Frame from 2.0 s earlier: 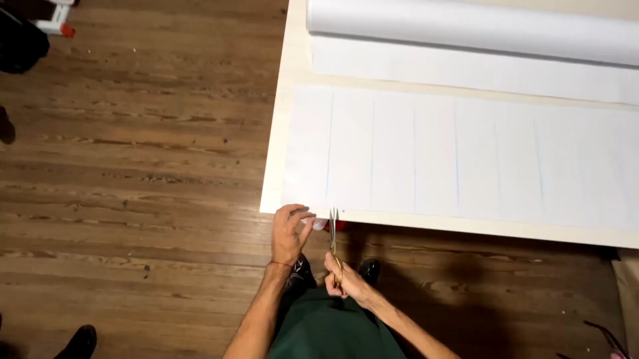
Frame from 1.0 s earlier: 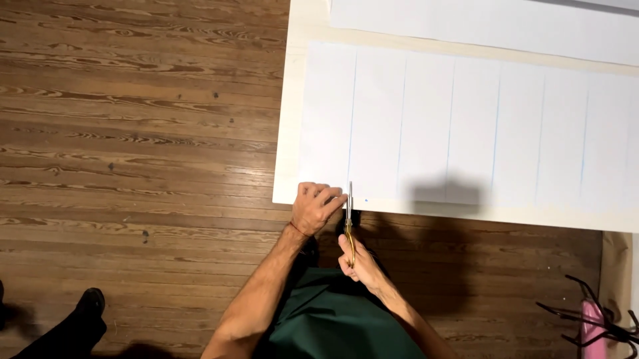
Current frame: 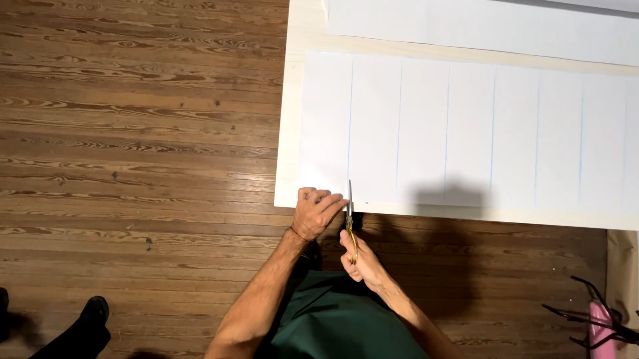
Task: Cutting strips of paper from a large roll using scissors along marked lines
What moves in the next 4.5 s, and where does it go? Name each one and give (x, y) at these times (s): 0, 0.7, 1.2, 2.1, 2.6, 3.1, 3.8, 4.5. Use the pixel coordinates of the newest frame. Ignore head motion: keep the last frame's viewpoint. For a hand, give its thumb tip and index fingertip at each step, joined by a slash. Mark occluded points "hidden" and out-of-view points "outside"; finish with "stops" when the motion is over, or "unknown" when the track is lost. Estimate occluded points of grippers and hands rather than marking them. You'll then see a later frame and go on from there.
gold-handled scissors: (350, 222) (350, 209) (350, 198) (350, 196) (348, 195) (348, 185) (346, 164) (347, 138)
left hand: (343, 205)/(344, 202) (342, 205)/(343, 201) (342, 207)/(341, 204) (351, 228)/(348, 210) (352, 226)/(346, 204) (350, 222)/(347, 202) stops
right hand: (346, 230)/(336, 244) (347, 215)/(338, 233) (346, 203)/(338, 224) (351, 197)/(344, 221) (340, 197)/(331, 223) (342, 189)/(337, 210) (336, 170)/(329, 185) (337, 143)/(330, 160)

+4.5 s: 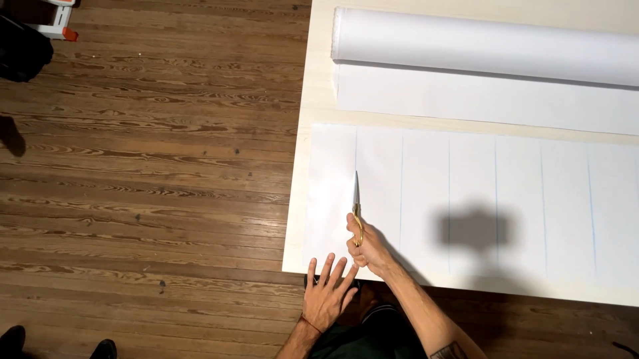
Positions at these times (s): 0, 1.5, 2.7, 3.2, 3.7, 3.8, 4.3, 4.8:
gold-handled scissors: (356, 208) (356, 149) (404, 304) (401, 298) (401, 298) (401, 299) (402, 298) (401, 293)
long white sheet with blue lines: (473, 204) (476, 206) (528, 221) (531, 218) (532, 218) (532, 218) (534, 218) (541, 219)
left hand: (358, 286)/(357, 265) (354, 286)/(355, 264) (397, 277)/(394, 271) (392, 268)/(401, 268) stops
right hand: (347, 215)/(340, 228) (345, 151)/(344, 169) (400, 319)/(400, 338) (397, 312)/(382, 317) (397, 312)/(383, 319) (397, 312)/(391, 327) (395, 311)/(389, 325) (392, 303)/(396, 320)

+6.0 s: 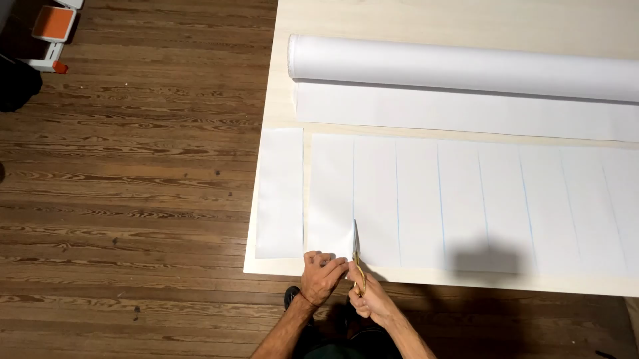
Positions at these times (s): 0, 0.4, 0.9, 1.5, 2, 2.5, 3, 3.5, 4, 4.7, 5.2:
gold-handled scissors: (356, 257) (356, 249) (355, 248) (358, 252) (354, 247) (354, 242) (353, 228) (353, 217) (352, 203) (351, 181) (352, 164)
long white sheet with blue lines: (473, 207) (475, 206) (476, 208) (473, 205) (465, 208) (459, 201) (453, 201) stops
left hand: (344, 264)/(348, 262) (343, 262)/(347, 261) (349, 262)/(346, 254) (359, 277)/(354, 251) (352, 280)/(350, 259) (348, 279)/(349, 260) (346, 281)/(346, 262) stops
right hand: (349, 263)/(346, 282) (349, 255)/(341, 268) (355, 243)/(351, 272) (358, 247)/(353, 274) (342, 256)/(336, 263) (344, 251)/(347, 267) (342, 236)/(339, 244) (343, 225)/(343, 237) (343, 208)/(345, 224) (342, 186)/(348, 203) (343, 167)/(347, 186)

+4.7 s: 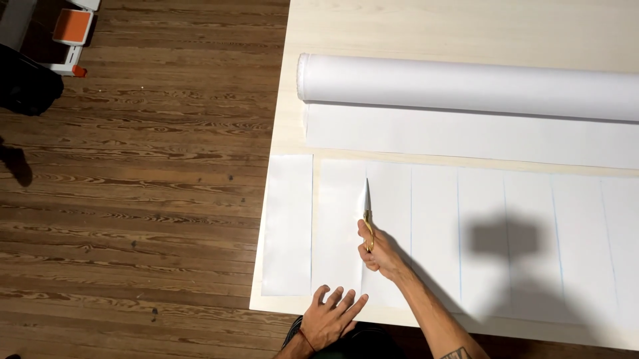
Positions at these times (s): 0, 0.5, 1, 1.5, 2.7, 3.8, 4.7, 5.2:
gold-handled scissors: (367, 214) (369, 196) (368, 184) (421, 226) (418, 268) (418, 334) (417, 329) (420, 317)
long white sheet with blue lines: (477, 239) (475, 238) (495, 244) (495, 244) (495, 244) (536, 252) (540, 252) (541, 251)
white paper strip: hidden (340, 229) (338, 230) (340, 245) (287, 220) stops
left hand: (357, 319)/(365, 296) (357, 320)/(365, 296) (356, 320)/(365, 296) (341, 321)/(348, 314) (346, 358)/(357, 344) (411, 306)/(412, 302) stops
right hand: (357, 220)/(363, 237) (359, 200)/(363, 217) (358, 188)/(360, 204) (432, 231)/(410, 251) (430, 277)/(410, 293) (411, 354)/outside (413, 347)/(398, 350) (415, 330)/(399, 337)

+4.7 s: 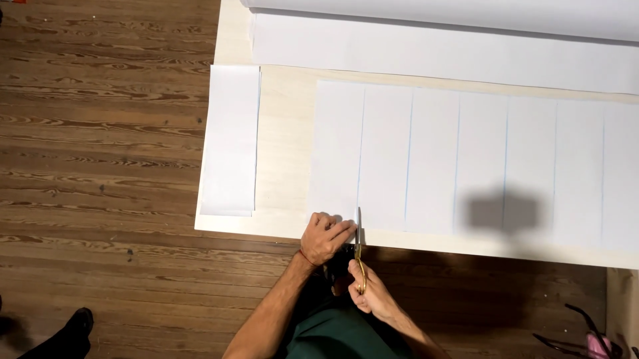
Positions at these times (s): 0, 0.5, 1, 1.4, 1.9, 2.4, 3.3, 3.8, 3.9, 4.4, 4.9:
gold-handled scissors: (358, 249) (360, 236) (358, 222) (359, 208) (358, 201) (359, 201) (358, 184) (358, 169) (359, 166) (358, 153) (356, 135)
left hand: (350, 227)/(356, 223) (350, 229)/(354, 224) (349, 230)/(350, 228) (350, 233)/(350, 232) (355, 242)/(356, 224) (358, 248)/(356, 218) (357, 254)/(358, 224) (353, 253)/(356, 222) stops
right hand: (352, 263)/(341, 269) (352, 246)/(341, 256) (351, 230)/(340, 241) (356, 212)/(346, 232) (354, 205)/(346, 226) (356, 206)/(355, 230) (348, 193)/(341, 201) (348, 176)/(342, 189) (348, 173)/(346, 189) (347, 157)/(351, 177) (345, 138)/(348, 158)

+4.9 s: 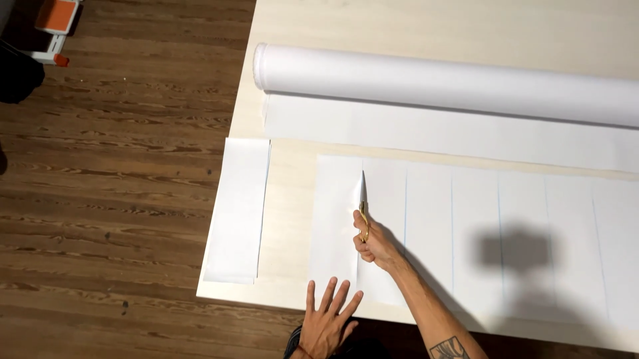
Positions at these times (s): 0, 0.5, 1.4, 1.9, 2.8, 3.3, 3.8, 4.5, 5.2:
gold-handled scissors: (363, 206) (364, 192) (371, 190) (395, 246) (366, 269) (382, 340) (378, 325) stops
long white sheet with blue lines: (476, 242) (477, 243) (495, 249) (495, 249) (495, 249) (505, 242) (509, 246) (509, 247) (505, 243)
white paper strip: hidden (335, 228) (322, 245) (262, 203) (238, 210) stops
left hand: (357, 322)/(362, 292) (356, 324)/(361, 294) (324, 315)/(333, 302) (251, 260)/(257, 248) (239, 281)/(258, 258) (371, 295)/(373, 291) (379, 292)/(373, 287) (372, 300)/(377, 289) (375, 301)/(377, 288)
right hand: (353, 210)/(356, 228) (354, 195)/(350, 211) (363, 191)/(366, 212) (381, 258)/(379, 269) (346, 286)/(352, 263) (375, 352)/outside (368, 340)/(363, 348) (370, 336)/(360, 342) (369, 333)/(366, 347)

